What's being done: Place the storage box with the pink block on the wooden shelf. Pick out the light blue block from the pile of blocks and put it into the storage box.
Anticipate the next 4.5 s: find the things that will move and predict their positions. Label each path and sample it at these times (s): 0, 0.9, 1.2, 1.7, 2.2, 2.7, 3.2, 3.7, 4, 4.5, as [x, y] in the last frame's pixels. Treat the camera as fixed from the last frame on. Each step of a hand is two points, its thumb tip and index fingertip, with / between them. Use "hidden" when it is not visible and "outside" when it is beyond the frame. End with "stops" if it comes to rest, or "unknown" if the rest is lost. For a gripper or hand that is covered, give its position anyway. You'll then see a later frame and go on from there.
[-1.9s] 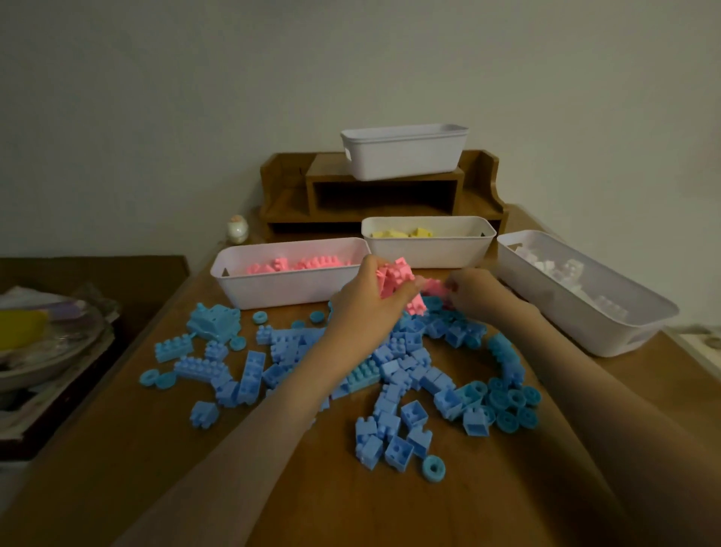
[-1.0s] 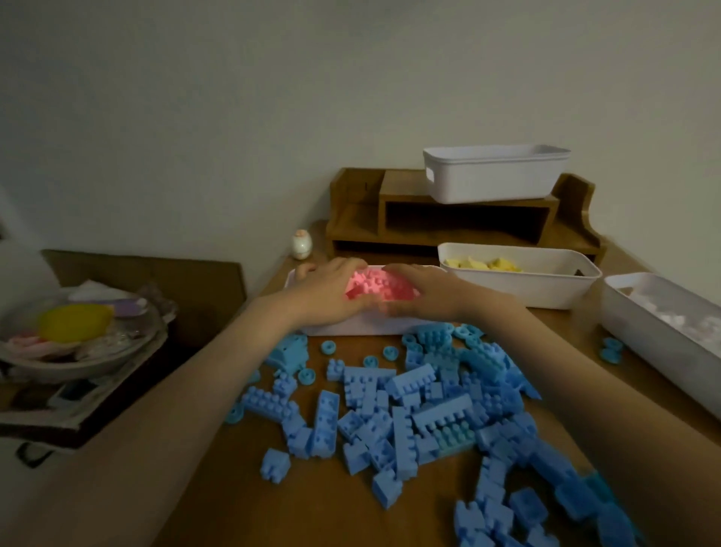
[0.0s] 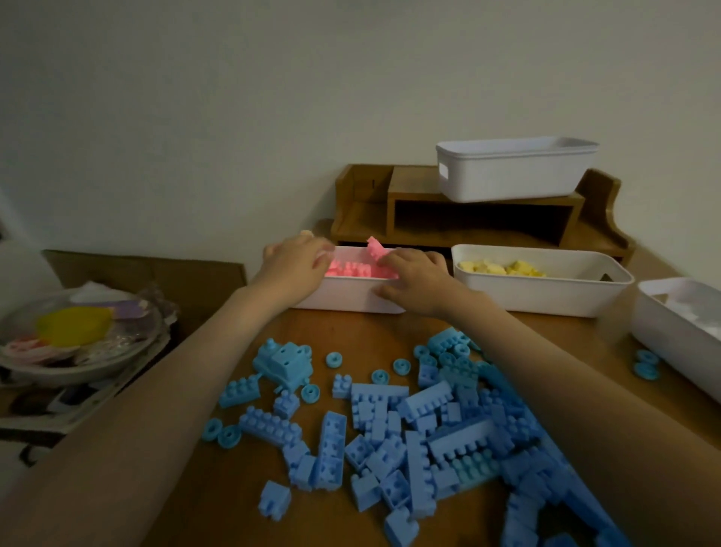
pale pink storage box: [351, 282] [324, 275] stops
white storage box: [515, 171] [515, 173] [505, 167] [490, 145] [417, 212] [456, 254] [367, 353] [326, 308] [387, 302] [400, 297]
white storage box: [515, 148] [519, 149] [507, 144] [492, 124] [423, 201] [468, 227] [521, 303] [607, 232] [570, 254] [569, 241]
left hand: [327, 249]/[333, 242] [496, 165]/[424, 141] [501, 164]/[436, 139] [492, 165]/[436, 110] [430, 260]/[354, 186] [482, 289]/[400, 158] [417, 403]/[334, 276] [355, 322]/[253, 254] [362, 272]/[295, 249] [387, 287]/[323, 248]
right hand: [374, 283]/[373, 255] [492, 153]/[482, 160] [504, 135]/[492, 146] [474, 135]/[473, 162] [616, 36]/[567, 101] [446, 207]/[429, 279] [718, 212]/[658, 284] [617, 197]/[609, 224] [578, 228]/[562, 230] [550, 233]/[538, 221]

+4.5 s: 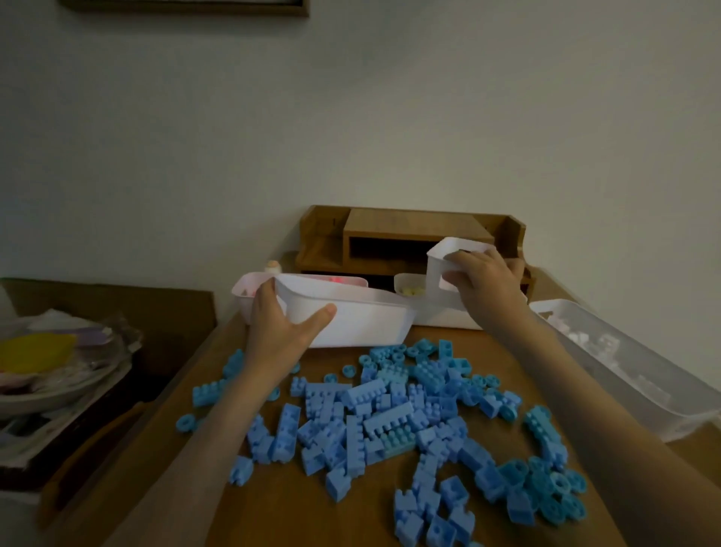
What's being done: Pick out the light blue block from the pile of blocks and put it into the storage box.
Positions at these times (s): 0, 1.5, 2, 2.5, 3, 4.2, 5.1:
white storage box: [344, 312] [321, 318] [339, 331] [336, 325] [341, 324] [346, 334] [346, 334]
long light blue block: hidden hidden hidden hidden [332, 389] [332, 389] [354, 331]
left hand: [333, 305]/[285, 275] [313, 327]/[275, 293] [318, 343]/[289, 320] [309, 335]/[278, 288] [279, 333]/[282, 336] [368, 362]/[361, 363] [345, 337]/[342, 337]
right hand: [450, 265]/[444, 256] [391, 341]/[410, 300] [375, 368]/[361, 367] [378, 332]/[370, 311] [370, 312]/[373, 313] [421, 337]/[433, 316] [391, 408]/[373, 413]

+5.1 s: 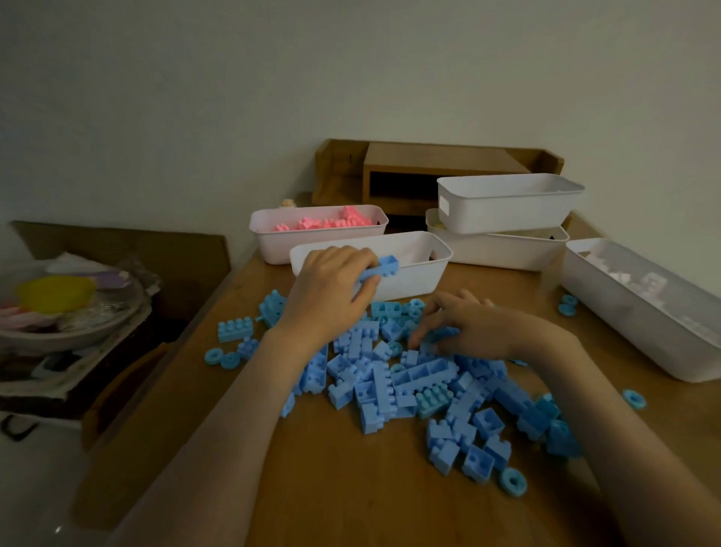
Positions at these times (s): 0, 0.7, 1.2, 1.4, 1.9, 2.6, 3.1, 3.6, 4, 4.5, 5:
long light blue block: [380, 268] [344, 270] hidden hidden hidden hidden hidden hidden hidden hidden hidden
small light blue block: [442, 334] [431, 265] hidden hidden hidden hidden hidden hidden hidden hidden hidden
few light blue blocks: hidden hidden hidden hidden [369, 327] [368, 329] [365, 314] [360, 284] [358, 270] hidden hidden
few light blue blocks: hidden hidden hidden hidden hidden hidden hidden [393, 339] [393, 340] [385, 324] [424, 274]
left hand: [375, 272]/[371, 272] [354, 263]/[352, 249] [382, 324]/[381, 320] [379, 337]/[377, 329] [365, 319]/[377, 309] [375, 326]/[373, 322] [370, 293]/[365, 295] [382, 283]/[358, 296] [375, 272]/[373, 246] [343, 270]/[361, 222] [369, 276]/[361, 236]
right hand: [422, 344]/[403, 348] [431, 258]/[426, 255] [419, 270]/[410, 248] [395, 328]/[382, 320] [406, 326]/[388, 325] [394, 319]/[407, 325] [397, 355]/[412, 344] [378, 335]/[367, 320] [379, 341]/[358, 333] [376, 327]/[379, 319] [416, 272]/[420, 261]

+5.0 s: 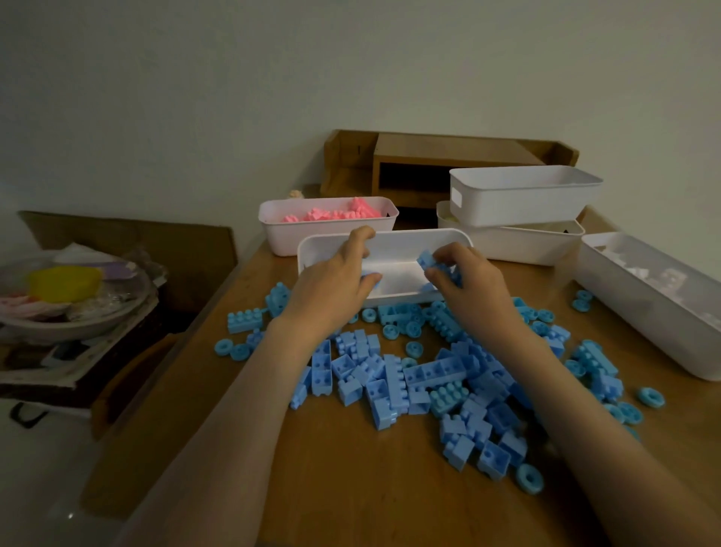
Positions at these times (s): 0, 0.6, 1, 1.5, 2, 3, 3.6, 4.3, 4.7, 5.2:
white storage box: [385, 266] [384, 265] [400, 266] stops
few light blue blocks: [436, 266] [455, 274] [450, 265] hidden hidden hidden hidden hidden hidden hidden
handful of light blue blocks: hidden hidden hidden hidden [350, 355] [359, 315] [345, 287] [360, 300] [358, 297] [362, 225]
handful of light blue blocks: hidden hidden hidden hidden hidden [392, 318] [369, 343] [389, 310] [388, 307] [417, 237]
left hand: [380, 268]/[373, 227] [393, 283]/[380, 293] [387, 295]/[390, 296] [360, 278]/[384, 278] [372, 382]/[373, 306] [368, 318]/[368, 297] [358, 294]/[349, 278] [374, 311]/[367, 283] [370, 305]/[360, 282] [371, 228]/[366, 215]
right hand: [428, 264]/[433, 253] [428, 276]/[447, 247] [449, 280]/[445, 255] [379, 338]/[366, 332] [381, 340]/[366, 330] [376, 316]/[395, 314] [341, 372]/[356, 349] [355, 333]/[377, 302] [360, 323]/[376, 303] [404, 240]/[403, 229]

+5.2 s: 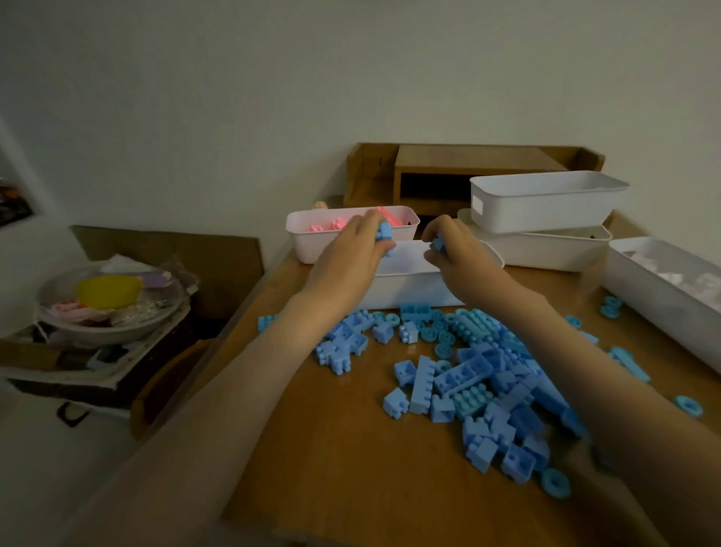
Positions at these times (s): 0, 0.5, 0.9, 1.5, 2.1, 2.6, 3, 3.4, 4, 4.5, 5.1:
handful of light blue blocks: [341, 342] [341, 342] [341, 342] [321, 351] [323, 349] [331, 357] [328, 358] [334, 358] [330, 347] [360, 246] [398, 266]
cluster of light blue blocks: hidden hidden hidden [361, 327] [361, 327] [367, 324] [369, 318] [370, 318] [390, 313] [437, 238] hidden
left hand: [393, 235]/[389, 223] [390, 257]/[393, 241] [326, 347]/[319, 310] [329, 359]/[329, 343] [353, 373]/[349, 332] [343, 370]/[349, 344] [340, 365]/[353, 348] [349, 368]/[352, 345] [341, 355]/[347, 329] [374, 247]/[369, 232] [391, 247]/[406, 222]
right hand: [425, 247]/[424, 236] [419, 256]/[409, 234] [384, 343]/[372, 312] [385, 346]/[365, 328] [372, 347]/[348, 337] [369, 348]/[377, 334] [374, 338]/[384, 331] [379, 337]/[383, 334] [390, 312]/[393, 314] [438, 227]/[440, 234] [416, 255]/[421, 263]

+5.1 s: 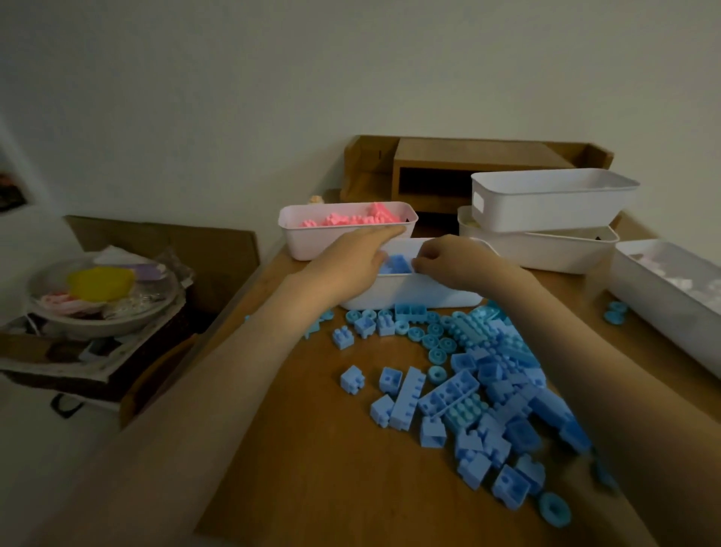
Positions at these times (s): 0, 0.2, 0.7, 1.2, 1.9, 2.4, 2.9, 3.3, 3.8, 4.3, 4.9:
few small light blue blocks: [353, 379] [353, 379] [353, 367] [360, 374] [349, 357] [370, 272] hidden hidden hidden hidden hidden
few small light blue blocks: [391, 380] [391, 380] [391, 380] [395, 352] [395, 342] [442, 255] [423, 275] hidden hidden hidden hidden
long narrow light blue brick: [407, 397] [407, 397] [407, 397] [407, 397] [407, 397] [407, 397] [407, 397] [407, 397] [403, 378] [393, 243] [382, 270]
long hollow light blue brick: [448, 392] [448, 392] [448, 392] [448, 392] [448, 392] [448, 392] [448, 392] [448, 392] [456, 393] [460, 246] [436, 271]
left hand: [386, 246]/[403, 219] [371, 289]/[372, 248] [375, 351]/[361, 328] [381, 359]/[362, 357] [360, 350]/[355, 330] [373, 266]/[371, 257] [404, 256]/[400, 259] [433, 397]/[407, 353] [400, 384]/[386, 382] [376, 245]/[376, 233] [468, 345]/[471, 300]
right hand: [412, 254]/[417, 263] [419, 263]/[409, 255] [380, 329]/[377, 305] [400, 335]/[396, 326] [379, 332]/[376, 327] [422, 253]/[420, 239] [419, 289]/[414, 262] [427, 347]/[408, 295] [440, 391]/[435, 378] [456, 248]/[449, 225] [506, 312]/[505, 309]

